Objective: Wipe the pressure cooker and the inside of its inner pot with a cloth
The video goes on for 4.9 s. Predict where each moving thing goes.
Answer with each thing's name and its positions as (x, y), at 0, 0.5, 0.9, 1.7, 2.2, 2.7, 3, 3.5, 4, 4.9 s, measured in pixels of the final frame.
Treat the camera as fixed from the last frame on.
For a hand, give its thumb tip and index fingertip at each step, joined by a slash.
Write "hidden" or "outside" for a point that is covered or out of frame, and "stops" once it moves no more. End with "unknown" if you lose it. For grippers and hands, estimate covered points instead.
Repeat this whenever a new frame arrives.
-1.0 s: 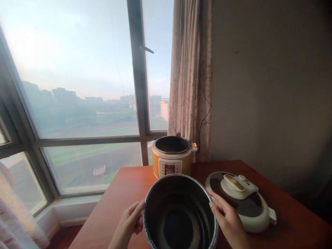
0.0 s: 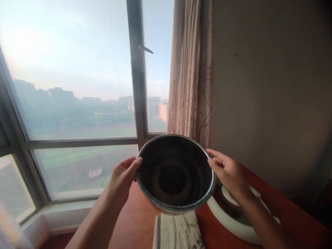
dark metal inner pot: (175, 174) (171, 132) (171, 137) (171, 145) (171, 148) (171, 151) (172, 155) (174, 160) stops
yellow and white pressure cooker body: (169, 166) (169, 166) (169, 166) (169, 166) (169, 166) (168, 172) (171, 181) (173, 189) stops
left hand: (144, 159)/(140, 171) (151, 126)/(149, 133) (153, 133)/(151, 138) (154, 142)/(155, 142) (153, 147)/(154, 146) (153, 149)/(154, 149) (152, 151)/(154, 153) (153, 154)/(155, 155) (153, 153)/(152, 151) (151, 200)/(147, 189)
right hand: (207, 158)/(204, 150) (193, 127)/(192, 122) (190, 131)/(189, 127) (186, 141)/(188, 139) (186, 146)/(188, 144) (187, 148)/(189, 149) (192, 153)/(190, 154) (196, 157)/(193, 156) (196, 156)/(193, 153) (228, 185)/(231, 185)

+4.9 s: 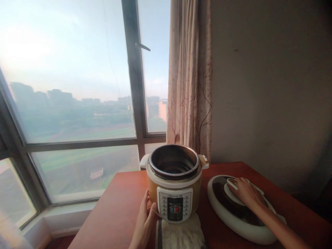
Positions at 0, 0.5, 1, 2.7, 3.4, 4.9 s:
yellow and white pressure cooker body: (174, 192) (174, 192) (174, 192) (174, 192) (174, 193) (225, 194)
white and brown cooker lid: (241, 207) (242, 167) (177, 158) (173, 161) (173, 161) (226, 161)
left hand: (152, 202)/(147, 190) (152, 202)/(148, 190) (154, 202)/(148, 191) (151, 200)/(148, 190) (142, 158)/(151, 157) (191, 160)/(197, 167)
right hand: (229, 184)/(233, 184) (236, 145)/(238, 144) (173, 138)/(178, 138) (185, 140)/(185, 142) (207, 164)/(206, 167) (257, 158)/(255, 162)

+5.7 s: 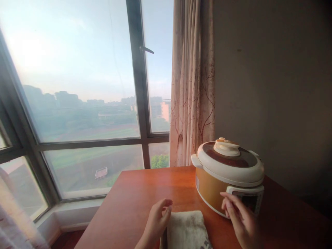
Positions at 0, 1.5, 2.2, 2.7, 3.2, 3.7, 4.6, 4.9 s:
left hand: (170, 207)/(173, 204) (168, 214)/(173, 217) stops
right hand: (226, 203)/(221, 197) (199, 208)/(196, 201) (200, 209)/(197, 198) (199, 209)/(195, 207) (201, 209)/(199, 196) (201, 209)/(200, 195) (200, 209)/(195, 206) (199, 210)/(195, 207)

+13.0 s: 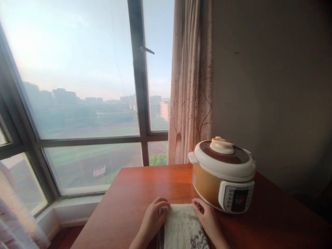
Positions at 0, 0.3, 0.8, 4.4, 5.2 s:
yellow and white pressure cooker body: (223, 187) (223, 187) (223, 187) (143, 181) (136, 183)
white and brown cooker lid: (224, 158) (224, 158) (224, 158) (142, 153) (134, 155)
left hand: (167, 208)/(171, 210) (167, 208)/(169, 213) (164, 207)/(166, 212) (119, 151)/(118, 156) unknown
right hand: (193, 204)/(191, 203) (193, 204)/(191, 204) (193, 204)/(191, 204) (169, 154)/(168, 157) (166, 161)/(164, 162)

